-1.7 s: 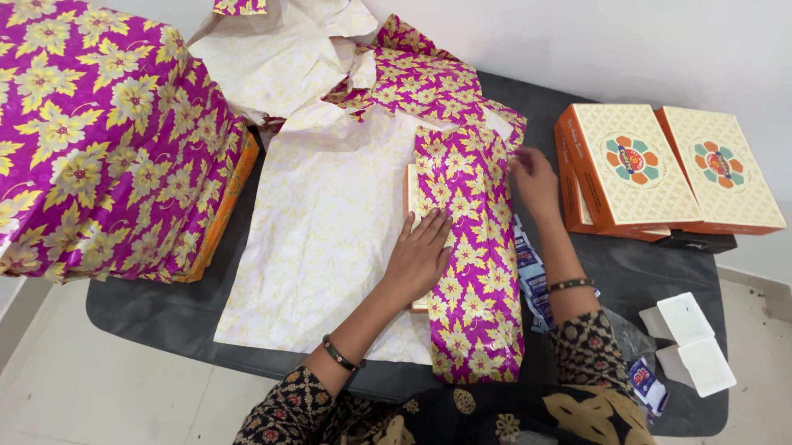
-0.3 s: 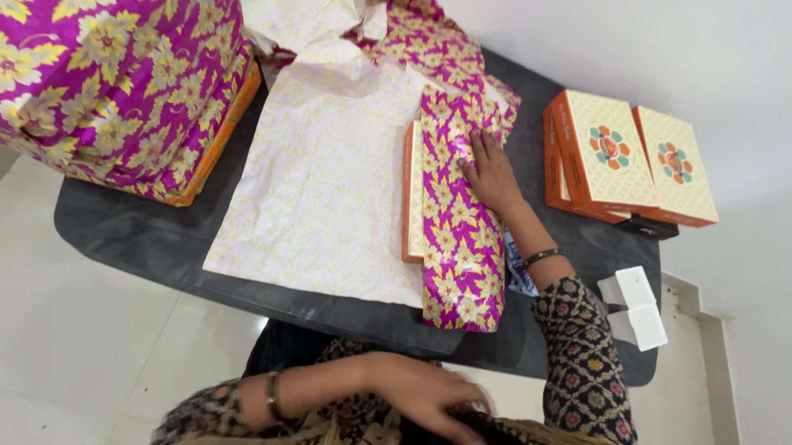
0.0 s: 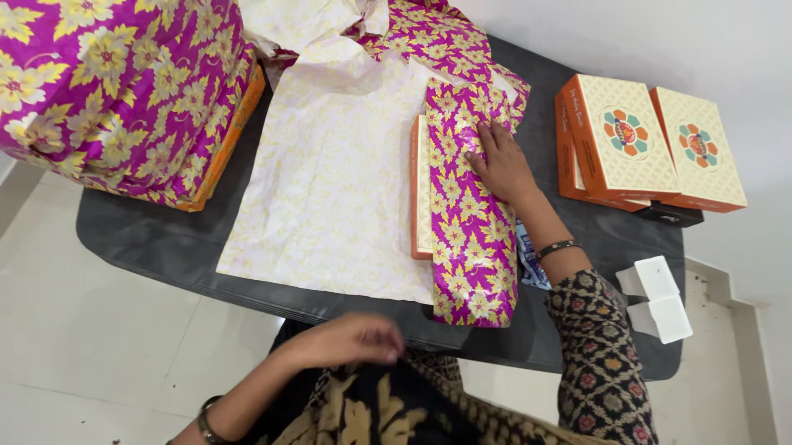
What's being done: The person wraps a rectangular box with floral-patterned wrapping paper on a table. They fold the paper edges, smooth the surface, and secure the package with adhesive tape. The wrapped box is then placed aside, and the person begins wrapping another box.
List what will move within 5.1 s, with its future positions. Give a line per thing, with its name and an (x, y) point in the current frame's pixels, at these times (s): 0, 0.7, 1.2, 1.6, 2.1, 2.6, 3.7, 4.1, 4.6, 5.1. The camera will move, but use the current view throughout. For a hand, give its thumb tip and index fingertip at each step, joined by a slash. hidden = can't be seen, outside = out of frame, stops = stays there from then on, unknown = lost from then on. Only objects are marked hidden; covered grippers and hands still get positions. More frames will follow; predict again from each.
magenta floral wrapping paper sheet: (377, 192) (381, 183) (385, 190) (397, 193) (399, 190) (396, 189) (391, 182) (388, 182) (385, 181) (379, 179)
left hand: (393, 362)/(402, 357) (434, 252)/(413, 207) (430, 249)/(411, 208) (438, 245)/(413, 203) (427, 241)/(411, 201) (426, 241)/(411, 201) (461, 225)/(474, 200) (459, 224)/(472, 199) (460, 222)/(468, 195) (452, 217)/(451, 183)
right hand: (468, 154)/(484, 123) (469, 300)/(494, 260) (561, 263)/(573, 244) (577, 264)/(586, 243) (589, 264)/(599, 242) (556, 256)/(565, 232) (486, 325)/(514, 272) (498, 305)/(520, 293) (514, 304)/(525, 281) (463, 166)/(477, 137)

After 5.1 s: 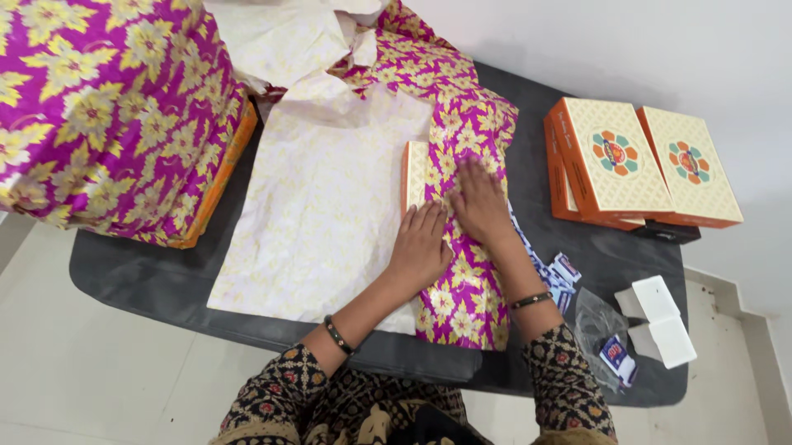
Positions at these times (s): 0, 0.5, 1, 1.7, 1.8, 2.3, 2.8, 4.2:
cream and orange sweets box: (448, 210) (448, 210) (453, 209) (461, 201) (460, 202) (457, 208) (454, 214) (471, 216)
torn floral wrapping paper offcut: (418, 62) (418, 62) (429, 54) (446, 61) (451, 58) (459, 73) stops
left hand: (446, 244)/(443, 211) (445, 239)/(439, 200) (447, 241)/(423, 193) (451, 237)/(412, 187) (451, 236)/(412, 187) (444, 237)/(413, 191) (433, 240)/(410, 198) (292, 207)/(265, 188)
right hand: (454, 192)/(465, 162) (494, 132)/(498, 119) (504, 121)/(518, 112) (526, 88)/(530, 85) (536, 80)/(544, 73) (472, 169)/(490, 147) (468, 184)/(477, 157) (445, 202)/(455, 173)

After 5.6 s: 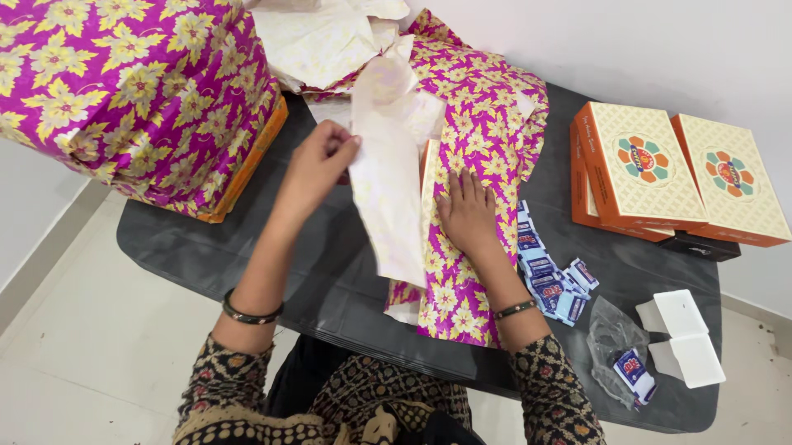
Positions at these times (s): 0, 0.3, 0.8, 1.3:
magenta floral wrapping paper sheet: (421, 204) (401, 207) (392, 208) (394, 222)
left hand: (356, 142)/(349, 146) (308, 168)/(302, 172) (291, 219)/(280, 203) (391, 314)/(393, 292)
right hand: (441, 200)/(455, 172) (441, 200)/(455, 172) (442, 201)/(456, 174) (483, 260)/(495, 232)

